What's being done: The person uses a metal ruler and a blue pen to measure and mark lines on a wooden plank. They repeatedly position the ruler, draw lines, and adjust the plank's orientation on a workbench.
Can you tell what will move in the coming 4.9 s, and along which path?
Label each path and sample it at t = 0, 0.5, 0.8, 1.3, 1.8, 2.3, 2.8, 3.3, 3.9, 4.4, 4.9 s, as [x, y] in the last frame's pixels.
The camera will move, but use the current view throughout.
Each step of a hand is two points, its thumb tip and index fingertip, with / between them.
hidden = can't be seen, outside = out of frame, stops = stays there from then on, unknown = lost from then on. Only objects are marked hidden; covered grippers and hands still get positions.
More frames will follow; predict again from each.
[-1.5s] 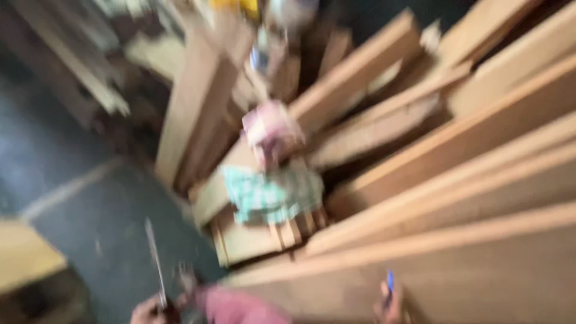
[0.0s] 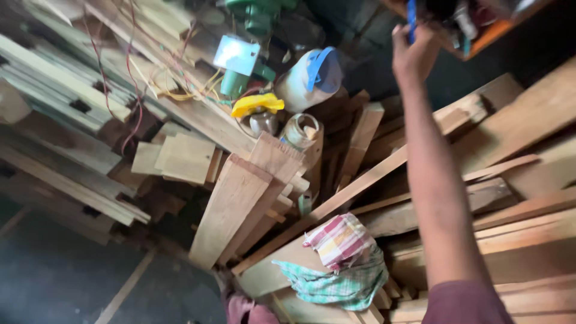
metal try square ruler: hidden hidden hidden hidden [60, 289] outside outside outside outside outside outside
blue pen: [411, 20] [415, 23] [418, 26] [423, 30] outside outside outside outside outside outside outside
blue and white tape measure: hidden hidden hidden [368, 26] outside outside outside outside outside outside outside
left hand: [306, 202]/[294, 210] outside/[377, 10] [382, 10]/[364, 21] [184, 273]/[178, 283] [95, 321]/[103, 304] outside outside outside outside outside outside
right hand: [397, 24]/[405, 33] outside unknown

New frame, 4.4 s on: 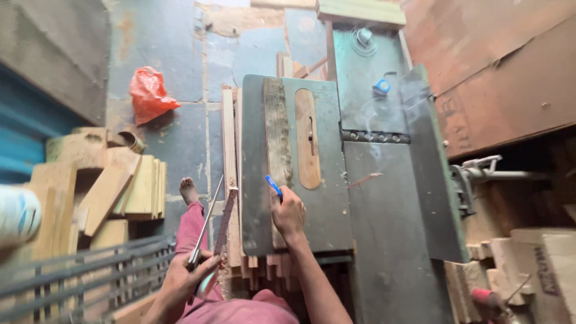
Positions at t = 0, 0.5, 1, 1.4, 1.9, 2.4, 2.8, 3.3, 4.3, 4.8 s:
metal try square ruler: [205, 227] [134, 138] [151, 24] outside outside outside outside outside [355, 35] [339, 78]
blue pen: [274, 186] [254, 155] [207, 59] outside outside outside outside outside outside outside
blue and white tape measure: [207, 283] [173, 155] [145, 50] outside outside outside outside outside outside outside
left hand: [217, 260]/[220, 262] [147, 144]/[149, 149] [154, 35]/[158, 43] outside outside outside outside outside [372, 23]/[371, 26] [354, 70]/[358, 74]
right hand: [276, 189]/[280, 196] [263, 146]/[267, 152] [200, 51]/[191, 59] outside outside outside outside outside outside outside

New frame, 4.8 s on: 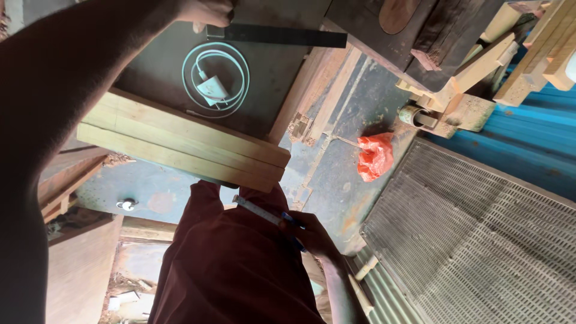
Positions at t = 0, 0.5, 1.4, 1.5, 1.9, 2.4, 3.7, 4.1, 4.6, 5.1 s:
blue pen: [292, 221] [289, 205] [162, 209] [160, 202] [149, 152] [146, 146] [125, 147] [130, 140] [127, 137] [123, 136]
blue and white tape measure: [298, 241] [293, 227] [159, 249] [161, 239] [166, 184] [162, 175] [148, 180] [156, 171] [156, 168] [154, 166]
left hand: [223, 36]/[215, 25] [232, 65]/[211, 51] [58, 200]/[63, 188] [67, 185]/[70, 178] [72, 140]/[70, 136] [74, 128]/[75, 126] [54, 125]/[64, 137] [66, 120]/[74, 129] [74, 122]/[84, 135] [71, 121]/[86, 133]
right hand: [282, 226]/[284, 231] [278, 213]/[280, 220] [153, 219]/[165, 221] [150, 211]/[162, 218] [142, 165]/[159, 173] [140, 154]/[159, 163] [116, 159]/[134, 169] [124, 148]/[147, 161] [127, 148]/[147, 159] [124, 147]/[135, 157]

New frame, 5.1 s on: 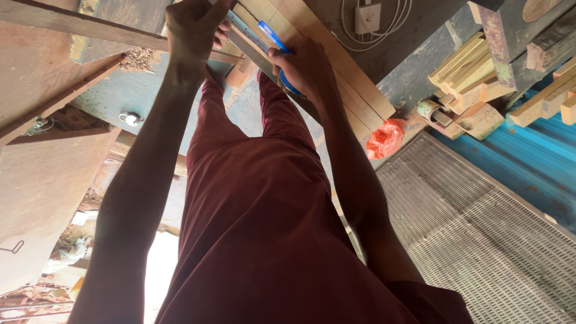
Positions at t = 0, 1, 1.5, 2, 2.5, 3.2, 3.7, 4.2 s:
blue pen: [274, 37] [271, 30] [272, 25] [280, 12] [279, 9] outside outside outside
blue and white tape measure: [289, 80] [289, 76] [290, 72] [296, 62] [297, 60] [302, 53] [314, 34] [313, 37]
left hand: outside/[227, 20] outside/[225, 12] outside/[226, 21] outside outside outside unknown
right hand: [271, 50]/[273, 65] [269, 46]/[271, 60] [270, 48]/[270, 56] [276, 34]/[277, 47] [276, 32]/[276, 42] [279, 24]/[280, 38] [293, 7]/[294, 15] [290, 9]/[292, 18]

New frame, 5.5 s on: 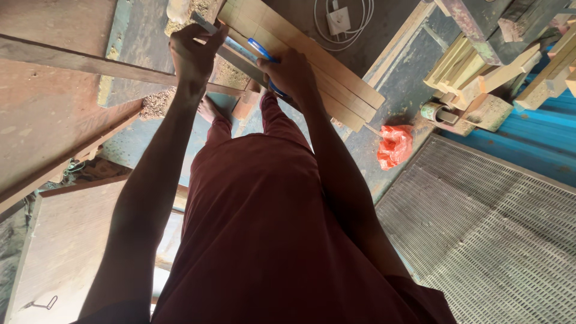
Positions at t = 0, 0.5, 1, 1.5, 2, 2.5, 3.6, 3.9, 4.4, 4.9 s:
blue pen: [261, 50] [257, 48] [256, 46] [256, 44] [255, 45] [256, 44] [314, 145] [343, 151] [414, 84] [406, 20]
blue and white tape measure: [278, 87] [277, 84] [277, 81] [278, 80] [278, 78] [280, 77] [317, 172] [345, 176] [399, 115] [377, 60]
left hand: [225, 30]/[218, 31] [227, 33]/[220, 39] [228, 34]/[220, 39] [226, 32]/[219, 38] [226, 32]/[219, 35] [226, 33]/[219, 36] [281, 132]/[277, 131] [312, 143]/[298, 147] [325, 123]/[327, 123] [301, 125]/[302, 125]
right hand: [258, 62]/[268, 79] [257, 62]/[266, 77] [257, 60]/[264, 70] [258, 62]/[264, 71] [256, 57]/[267, 71] [253, 54]/[270, 74] [303, 154]/[306, 165] [337, 157]/[332, 162] [400, 93]/[394, 106] [391, 35]/[382, 38]

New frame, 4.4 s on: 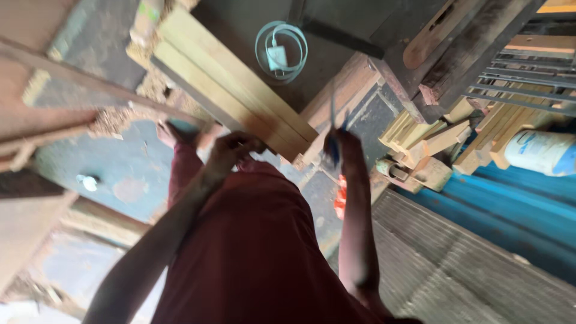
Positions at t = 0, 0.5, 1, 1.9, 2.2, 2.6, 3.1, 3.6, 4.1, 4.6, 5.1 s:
metal try square ruler: [331, 35] [331, 35] [331, 35] [331, 35] [331, 35] [331, 35] [331, 35] [331, 35] [331, 35] [338, 38] [318, 41]
blue pen: [345, 123] [339, 68] [334, 48] [319, 64] [330, 102] [301, 130] [302, 129] [301, 127] [345, 83] [358, 44] [348, 62]
blue and white tape measure: [331, 150] [314, 98] [309, 75] stops
left hand: [253, 144]/[257, 145] [232, 144]/[234, 146] [220, 130]/[222, 132] [225, 101]/[223, 93] [190, 69]/[182, 28] [165, 40]/[204, 10] [156, 61]/[202, 20] [167, 70]/[200, 19] [162, 70]/[188, 7] [149, 153]/[138, 120] [152, 144]/[147, 127]
right hand: [332, 129]/[327, 141] [326, 78]/[320, 80] [327, 58]/[323, 59] [307, 92]/[320, 54] [305, 117]/[322, 87] [279, 161]/[314, 114] [281, 163]/[309, 120] [278, 161]/[306, 117] [333, 87]/[345, 76] [348, 54]/[358, 35] [349, 80]/[354, 54]

